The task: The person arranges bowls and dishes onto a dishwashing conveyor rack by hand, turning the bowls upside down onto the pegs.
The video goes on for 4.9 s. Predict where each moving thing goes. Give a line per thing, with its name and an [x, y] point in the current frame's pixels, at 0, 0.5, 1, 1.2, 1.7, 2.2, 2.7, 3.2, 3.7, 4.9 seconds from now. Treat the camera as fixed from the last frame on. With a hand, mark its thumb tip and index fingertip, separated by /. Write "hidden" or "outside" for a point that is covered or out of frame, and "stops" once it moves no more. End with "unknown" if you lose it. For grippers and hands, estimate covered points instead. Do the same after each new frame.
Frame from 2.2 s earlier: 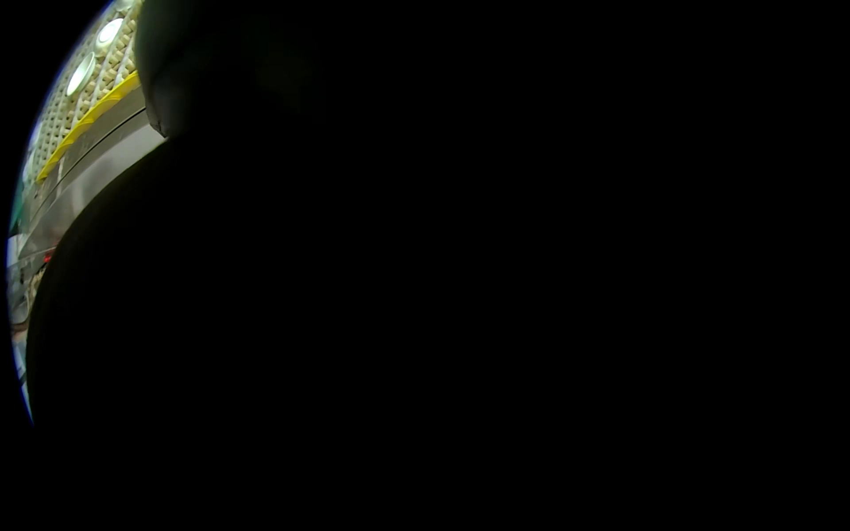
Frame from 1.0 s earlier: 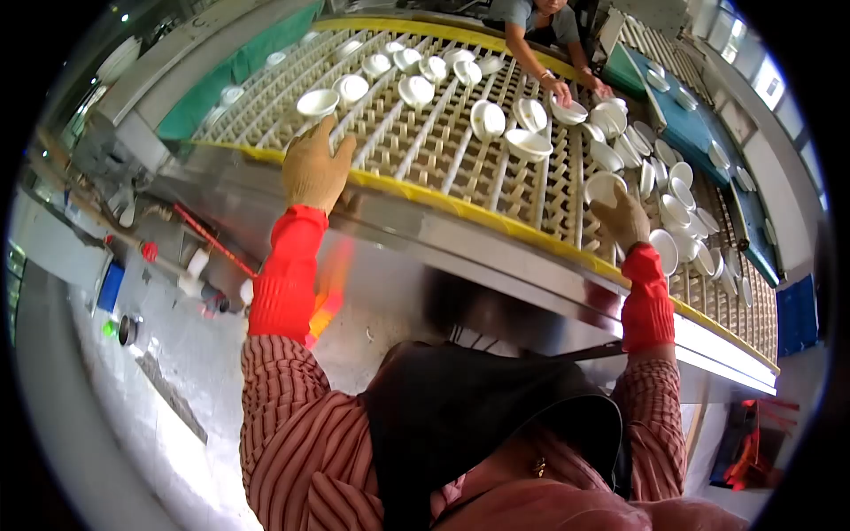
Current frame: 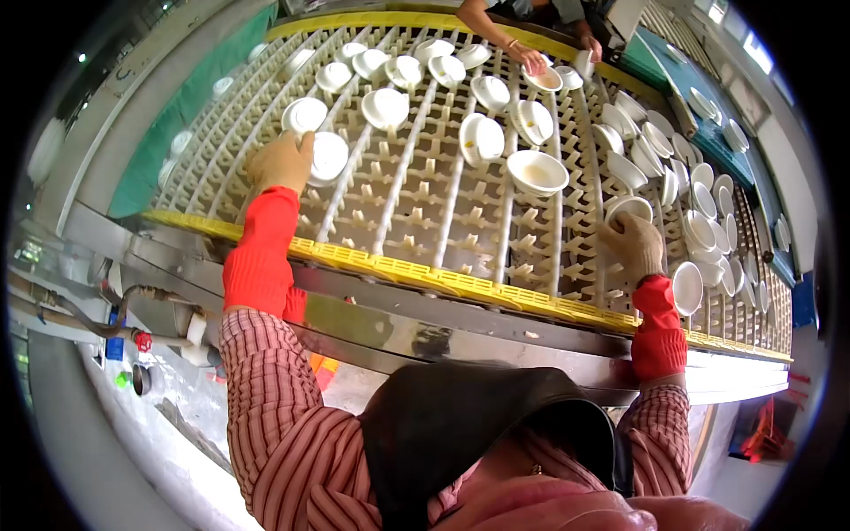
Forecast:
shallow white bowl: [537, 173] [542, 167] [382, 177] [357, 187] [347, 193] stops
white bowl: [628, 214] [626, 210] [612, 205] [502, 104] [427, 116] stops
shallow white dish: [481, 139] [481, 139] [481, 139] [481, 139] [481, 139] [463, 131] [425, 169] stops
white bowl: hidden [629, 170] [629, 170] [629, 170] [621, 162] [630, 197] [507, 159] [526, 168] [513, 173] [479, 164]
shallow white dish: hidden hidden hidden hidden [639, 275] [639, 275] [639, 275] [639, 275] [577, 252] [541, 226]
white bowl: hidden hidden hidden hidden hidden hidden hidden [696, 228] [576, 206] [544, 165]
left hand: [309, 138]/[291, 148] [528, 195]/[517, 164] [392, 131]/[396, 144] [344, 145]/[331, 154] [474, 144]/[451, 127] [462, 104]/[461, 100] [418, 144]/[404, 133] [573, 232]/[579, 210] [621, 291]/[637, 255] [507, 175]/[480, 158]
right hand: [607, 227]/[617, 231] [599, 220]/[621, 228] [612, 192]/[616, 187] [524, 124]/[535, 100] [609, 172]/[618, 176] [623, 206]/[629, 215] [572, 168]/[571, 162] [682, 238]/[690, 242] [594, 207]/[577, 174] [645, 190]/[646, 172]

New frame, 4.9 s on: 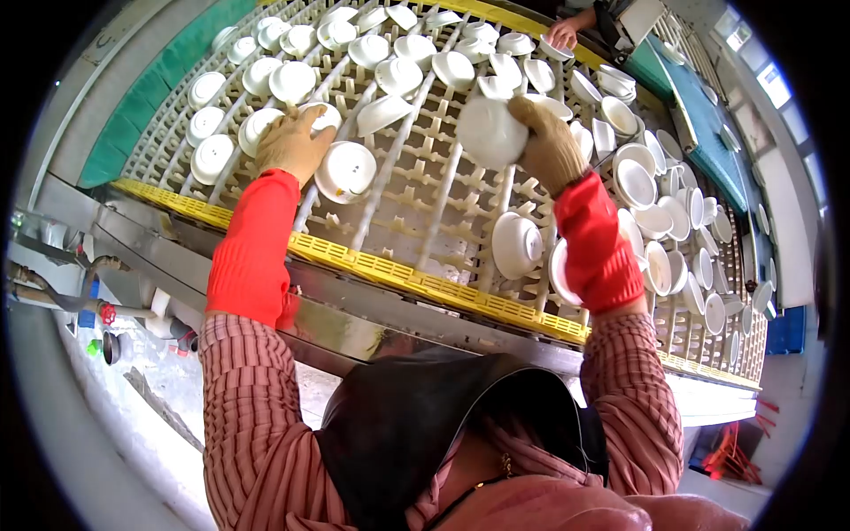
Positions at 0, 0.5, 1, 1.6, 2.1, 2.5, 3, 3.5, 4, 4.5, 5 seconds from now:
white bowl: [491, 130] [446, 113] [446, 113] [446, 113] [446, 113] [446, 113] [446, 113] [446, 113] [446, 113] hidden hidden
white bowl: hidden [552, 113] [512, 137] [496, 163] [496, 163] [496, 163] [496, 163] [496, 163] [496, 163] hidden hidden
shallow white dish: [567, 271] [567, 271] [567, 271] [595, 274] [544, 251] [414, 176] stops
white bowl: [517, 244] [517, 244] [517, 244] [517, 244] [517, 244] [517, 244] [517, 244] [529, 246] [557, 260] stops
white bowl: hidden hidden hidden hidden hidden hidden hidden [600, 218] [583, 201] [531, 183] [528, 189]
stained white bowl: hidden hidden hidden hidden hidden hidden hidden hidden [635, 235] [590, 285] [590, 285]
left hand: [329, 126]/[314, 114] [392, 123]/[374, 99] [411, 135]/[386, 124] [568, 291]/[585, 280] [574, 218]/[557, 221] [409, 158]/[384, 153] [446, 153]/[420, 142] [534, 243]/[522, 211] [595, 230]/[592, 197] [553, 148]/[536, 153] [611, 204]/[593, 183]
right hand: [506, 132]/[507, 110] [537, 138]/[549, 132] [545, 114]/[528, 118] [606, 183]/[622, 180] [583, 147]/[589, 143] [592, 196]/[604, 195] [586, 233]/[591, 211] [629, 215]/[628, 195] [623, 256]/[631, 247] [647, 237]/[658, 215] [658, 215]/[655, 215]

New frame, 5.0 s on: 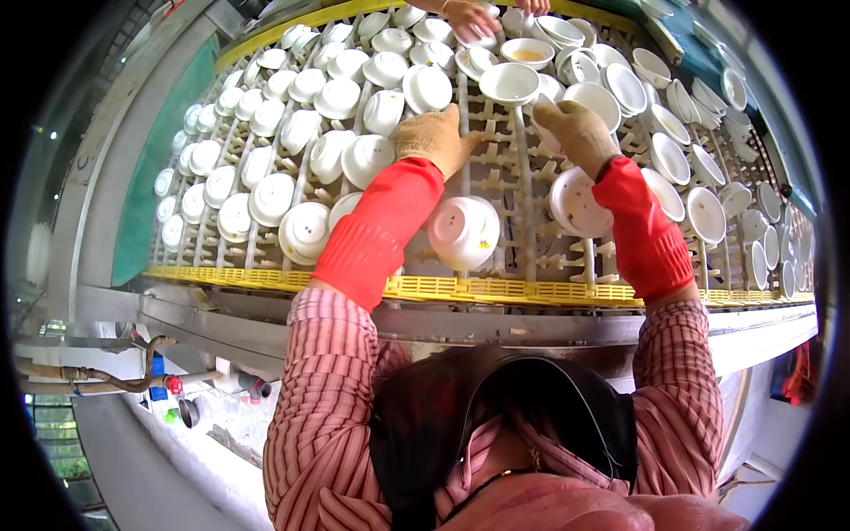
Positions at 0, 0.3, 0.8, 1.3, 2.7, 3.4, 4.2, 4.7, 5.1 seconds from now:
stained white bowl: [464, 232] [464, 232] [464, 232] [464, 232] [464, 232] [474, 227] [419, 191] [438, 213] [426, 227]
stained white bowl: [550, 122] [500, 160] [500, 160] [500, 160] [500, 160] [500, 160] [500, 160] [500, 160] hidden
dark chopstick: [427, 154] [425, 149] [423, 139] [376, 174] hidden hidden hidden hidden hidden
stained white dish: [580, 202] [580, 202] [573, 197] [447, 147] [447, 147] [447, 147] [447, 147] [447, 147] hidden
white bowl: hidden [594, 109] [594, 109] [594, 109] [592, 103] [560, 152] [560, 152] [560, 152] hidden
white bowl: hidden hidden hidden hidden [608, 180] [623, 186] [574, 225] stops
left hand: [473, 130]/[448, 120] [443, 134]/[440, 127] [425, 104]/[433, 103] [350, 153]/[365, 153] [442, 88]/[404, 77] [499, 239]/[494, 185] [438, 206]/[432, 165] [465, 229]/[444, 192] [437, 192]/[413, 205]
right hand: [532, 113]/[547, 115] [533, 148]/[543, 119] [564, 195]/[565, 179] [479, 118]/[485, 106] [587, 138]/[597, 124] [623, 202]/[630, 158] [661, 176]/[667, 153] [665, 180]/[663, 179] [652, 202]/[613, 185]

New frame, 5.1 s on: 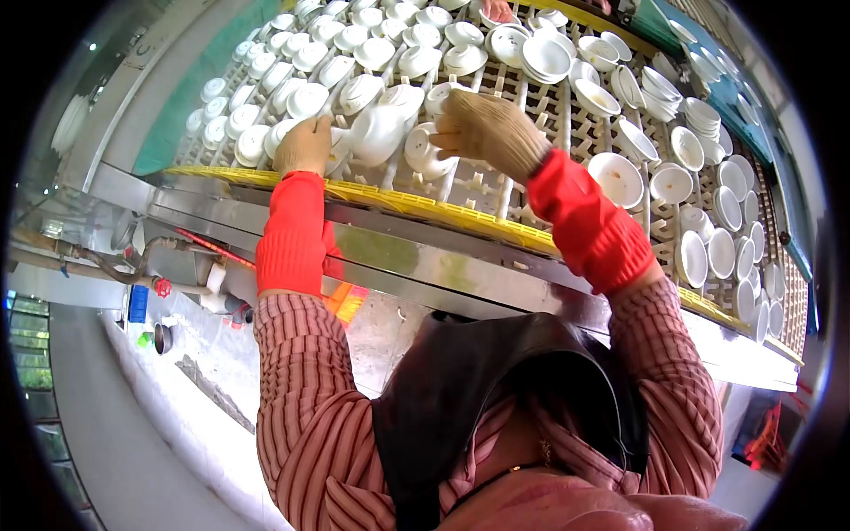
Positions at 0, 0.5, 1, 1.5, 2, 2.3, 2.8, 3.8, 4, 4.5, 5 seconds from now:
stack of white bowls: [546, 57] [546, 57] [538, 59] [565, 185] [551, 187] [551, 187] [551, 187] [564, 159] [546, 144] [568, 147] [578, 199]
white bowl: hidden hidden hidden [611, 98] [549, 92] [549, 92] [549, 92] [549, 92] [549, 92] hidden hidden
white bowl: hidden hidden hidden hidden [592, 103] [627, 131] [591, 114] stops
stained white dish: hidden [688, 145] [688, 145] [688, 145] [688, 145] [688, 145] [688, 145] [688, 145] [687, 146] [703, 197] [701, 194]
left hand: [326, 117]/[319, 128] [527, 93]/[519, 76] [555, 87]/[543, 80] [598, 166]/[563, 176] [490, 40]/[483, 46] [517, 101]/[499, 94] [513, 93]/[487, 76] [570, 128]/[555, 126] [546, 87]/[526, 88] [566, 120]/[556, 111] [669, 245]/[687, 229]
right hand: [453, 105]/[443, 105] [606, 135]/[622, 123] [617, 130]/[626, 138] [619, 99]/[622, 80] [588, 116]/[596, 117] [640, 110]/[635, 108] [615, 194]/[613, 156] [673, 161]/[683, 152] [677, 156]/[685, 161] [704, 223]/[709, 208] [700, 233]/[707, 225]

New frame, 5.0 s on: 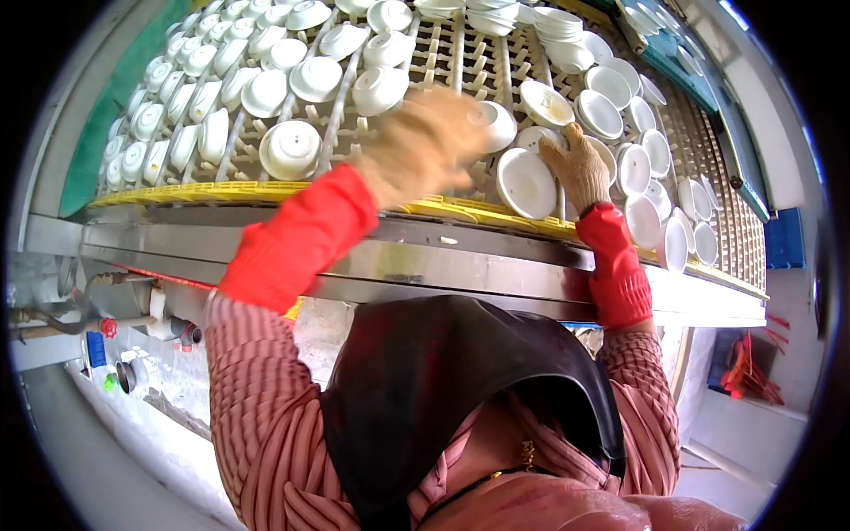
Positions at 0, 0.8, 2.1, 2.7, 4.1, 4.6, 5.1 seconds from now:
large stained white bowl: hidden hidden hidden hidden [541, 94] [602, 185] [608, 189]
left hand: [460, 161]/[476, 134] [237, 120]/[210, 120] [564, 155]/[566, 156] [580, 177]/[569, 159] [353, 90]/[354, 76] [399, 127]/[390, 104] [581, 190]/[598, 164]
right hand: [545, 143]/[563, 134] [550, 117]/[543, 98] [615, 145]/[639, 126] [567, 37]/[567, 31] [539, 122]/[537, 103] [617, 147]/[605, 127] [595, 107]/[597, 112]

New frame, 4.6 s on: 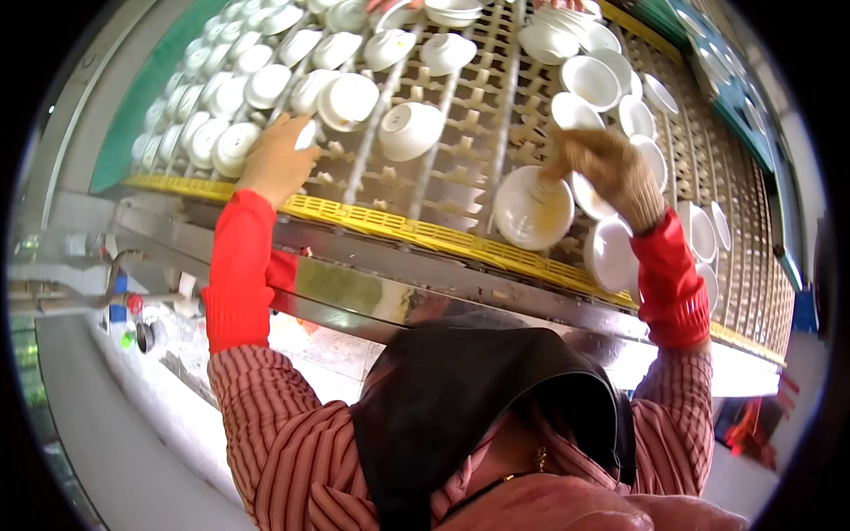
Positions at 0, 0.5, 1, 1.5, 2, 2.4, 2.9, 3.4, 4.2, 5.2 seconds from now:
large stained white bowl: [534, 207] [542, 212] [580, 250] [562, 245] [562, 245] [562, 245] [562, 245] [490, 205] [571, 232] [598, 238]
white bowl: [590, 82] [589, 84] [486, 105] [486, 105] [486, 105] [486, 105] [486, 105] [486, 105] hidden hidden
white bowl: hidden hidden hidden [582, 76] [602, 108] [473, 152] [473, 152] [473, 152] hidden hidden
white bowl: hidden hidden hidden hidden hidden hidden [608, 128] [580, 108] hidden hidden
white bowl: hidden hidden hidden hidden hidden hidden hidden [656, 124] [661, 111] [624, 120]
left hand: [311, 144]/[308, 120] [503, 212]/[528, 180] [573, 251]/[588, 236] [589, 186]/[582, 161] [625, 203]/[598, 180] [632, 220]/[609, 211] [330, 139]/[297, 138] [491, 166]/[458, 173] [605, 139]/[604, 115] [625, 273]/[634, 216]
right hand: [557, 156]/[553, 131] [558, 108]/[569, 115] [546, 73]/[551, 62] [568, 100]/[581, 83] [607, 89]/[610, 87] [570, 100]/[568, 99] [595, 113]/[592, 96] [616, 143]/[628, 118] [677, 98]/[675, 77] [661, 131]/[655, 123]

